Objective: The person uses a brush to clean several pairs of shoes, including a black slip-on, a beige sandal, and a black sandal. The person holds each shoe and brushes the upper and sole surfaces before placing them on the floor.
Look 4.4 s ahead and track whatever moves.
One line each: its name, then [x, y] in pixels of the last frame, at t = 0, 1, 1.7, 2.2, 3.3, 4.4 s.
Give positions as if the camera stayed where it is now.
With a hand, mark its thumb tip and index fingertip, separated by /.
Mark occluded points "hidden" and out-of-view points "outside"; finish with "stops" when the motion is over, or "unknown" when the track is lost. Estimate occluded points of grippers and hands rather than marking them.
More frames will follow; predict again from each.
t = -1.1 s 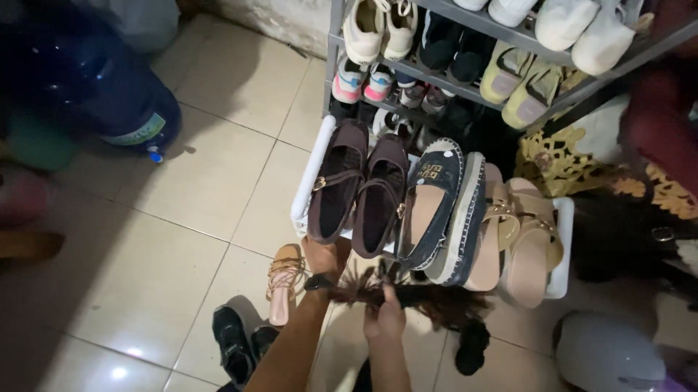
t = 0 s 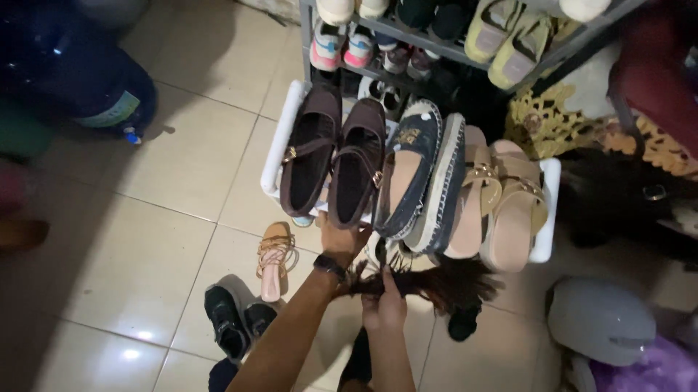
dark feather duster brush: [420, 284] [420, 285] [429, 295] [439, 299] [439, 314] [321, 310]
left hand: [365, 221]/[361, 201] [346, 212]/[338, 198] [354, 222]/[336, 200] [385, 233]/[379, 234] [383, 236]/[382, 220] [275, 335]/[267, 313]
right hand: [387, 270]/[383, 269] [390, 275]/[388, 272] [398, 283]/[395, 281] [405, 285]/[402, 281] [404, 301]/[400, 296] [314, 329]/[317, 318]

